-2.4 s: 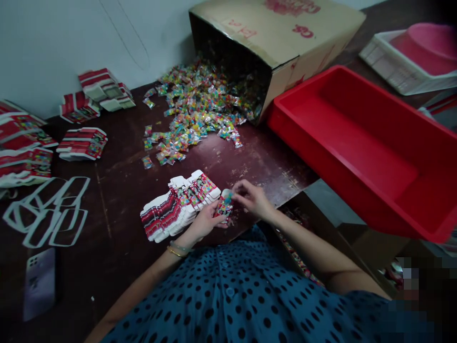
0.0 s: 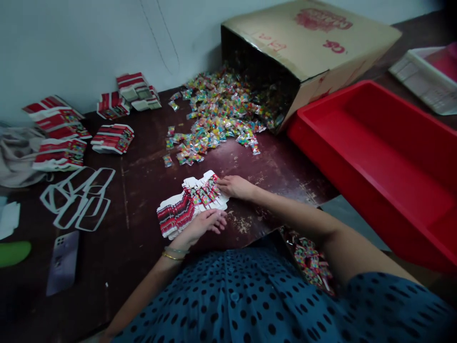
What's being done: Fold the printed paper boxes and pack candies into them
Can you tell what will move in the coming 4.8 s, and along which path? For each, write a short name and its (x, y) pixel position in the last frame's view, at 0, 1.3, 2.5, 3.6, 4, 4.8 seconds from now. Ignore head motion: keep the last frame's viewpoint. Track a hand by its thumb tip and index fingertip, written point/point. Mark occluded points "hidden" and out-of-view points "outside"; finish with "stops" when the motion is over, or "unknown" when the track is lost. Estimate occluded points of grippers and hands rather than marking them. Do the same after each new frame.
colorful printed paper box: hidden (238, 227) (232, 237) (218, 237) (235, 208) (241, 225)
clear packet of colorful candy: (256, 150) (256, 150) (256, 150) (251, 189) (247, 224) hidden
left hand: (222, 213)/(227, 215) (236, 226)/(236, 212) (236, 239)/(234, 217) (219, 246)/(219, 238) (228, 217)/(230, 212) (246, 227)/(246, 218)

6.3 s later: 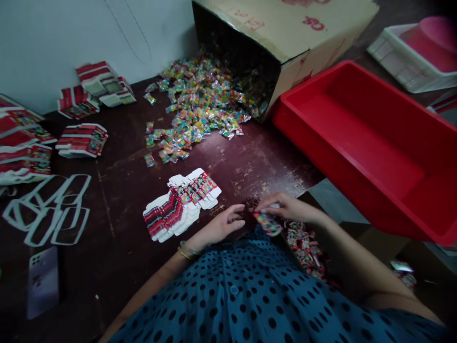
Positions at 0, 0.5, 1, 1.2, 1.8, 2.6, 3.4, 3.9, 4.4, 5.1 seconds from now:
colorful printed paper box: (206, 184) (206, 184) (202, 182) (199, 190) (218, 216) (229, 233) (224, 235) (207, 234) (225, 207) (217, 211)
clear packet of colorful candy: hidden hidden hidden hidden hidden hidden hidden (236, 128) (245, 178) (220, 199)
left hand: (242, 221)/(244, 211) (210, 211)/(215, 211) (217, 211)/(220, 211) (203, 202)/(212, 200) (228, 219)/(229, 214) (228, 224)/(229, 212) (227, 234)/(223, 209) (201, 241)/(208, 235) (231, 210)/(230, 205) (214, 203)/(224, 211)
right hand: (258, 213)/(251, 213) (210, 187)/(203, 185) (208, 190)/(197, 182) (207, 201)/(200, 197) (219, 213)/(223, 213) (233, 229)/(230, 224) (227, 232)/(219, 229) (234, 145)/(233, 134) (245, 200)/(243, 183) (222, 203)/(217, 194)

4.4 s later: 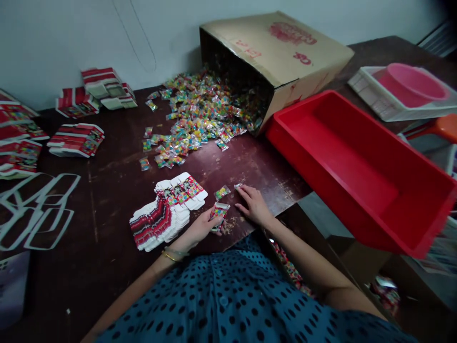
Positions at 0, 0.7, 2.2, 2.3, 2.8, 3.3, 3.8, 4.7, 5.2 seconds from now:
colorful printed paper box: (218, 215) (211, 219) (208, 222) (209, 222) hidden hidden hidden hidden hidden
colorful printed paper box: (193, 188) (193, 188) (193, 188) (193, 188) (189, 190) (193, 221) (206, 231) (211, 249) (214, 247)
clear packet of colorful candy: (239, 188) (214, 207) hidden hidden hidden hidden hidden hidden hidden
left hand: (224, 219)/(224, 214) (208, 211)/(217, 220) (210, 213)/(217, 207) (211, 214)/(219, 208) (205, 223)/(211, 220) (204, 223)/(208, 220) (208, 223)/(203, 213) (208, 236)/(214, 218) (211, 242)/(210, 219)
right hand: (238, 209)/(237, 192) (216, 211)/(211, 202) (214, 213)/(206, 207) (216, 214)/(208, 208) (197, 194)/(185, 186) (198, 218)/(192, 212) (207, 220)/(206, 211) (207, 233)/(211, 241) (217, 231)/(210, 230)

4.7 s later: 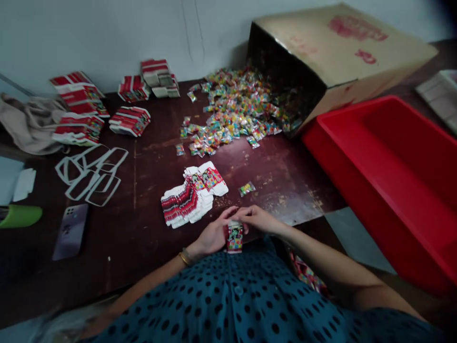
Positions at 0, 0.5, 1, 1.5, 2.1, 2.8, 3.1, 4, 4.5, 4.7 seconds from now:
colorful printed paper box: (234, 236) (237, 236) (228, 207) (235, 215) (236, 216) (233, 210) (235, 210) hidden hidden hidden
colorful printed paper box: (213, 177) (213, 177) (213, 177) (213, 177) (213, 177) (213, 177) (213, 177) (213, 179) (221, 200) (221, 206)
clear packet of colorful candy: (247, 189) (247, 189) (246, 211) (241, 205) hidden hidden hidden hidden hidden hidden
left hand: (232, 224)/(238, 210) (233, 231)/(233, 210) (226, 217)/(223, 208) (239, 226)/(240, 216) (239, 232)/(243, 216) (228, 203)/(239, 210) (238, 213)/(242, 210) (229, 215)/(234, 216) (222, 201)/(228, 197) unknown
right hand: (232, 221)/(233, 229) (240, 222)/(233, 219) (247, 214)/(244, 209) (248, 212)/(243, 216) (246, 210)/(242, 213) (244, 202)/(241, 194) (239, 213)/(233, 210) (216, 189)/(209, 176) (225, 204)/(219, 199) (222, 204)/(221, 197)

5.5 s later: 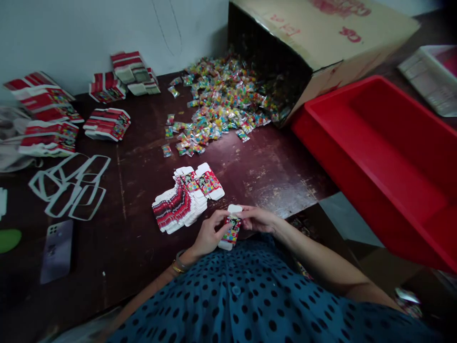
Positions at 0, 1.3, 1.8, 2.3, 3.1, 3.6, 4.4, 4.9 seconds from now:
colorful printed paper box: (231, 228) (223, 230) (212, 190) (240, 199) (235, 202) (231, 205) (280, 225) hidden
clear packet of colorful candy: (243, 135) (243, 135) (248, 198) (246, 189) hidden hidden hidden hidden
left hand: (231, 223)/(229, 216) (222, 228)/(227, 207) (214, 200)/(217, 199) (243, 214)/(242, 201) (232, 197)/(240, 195) (231, 199)/(236, 197) (241, 220)/(246, 210) (213, 206)/(222, 205)
right hand: (237, 215)/(235, 213) (234, 165)/(229, 159) (255, 227)/(250, 202) (248, 188)/(247, 186) (244, 198)/(236, 195) (236, 203)/(227, 196) (267, 216)/(259, 217) (212, 189)/(206, 186)

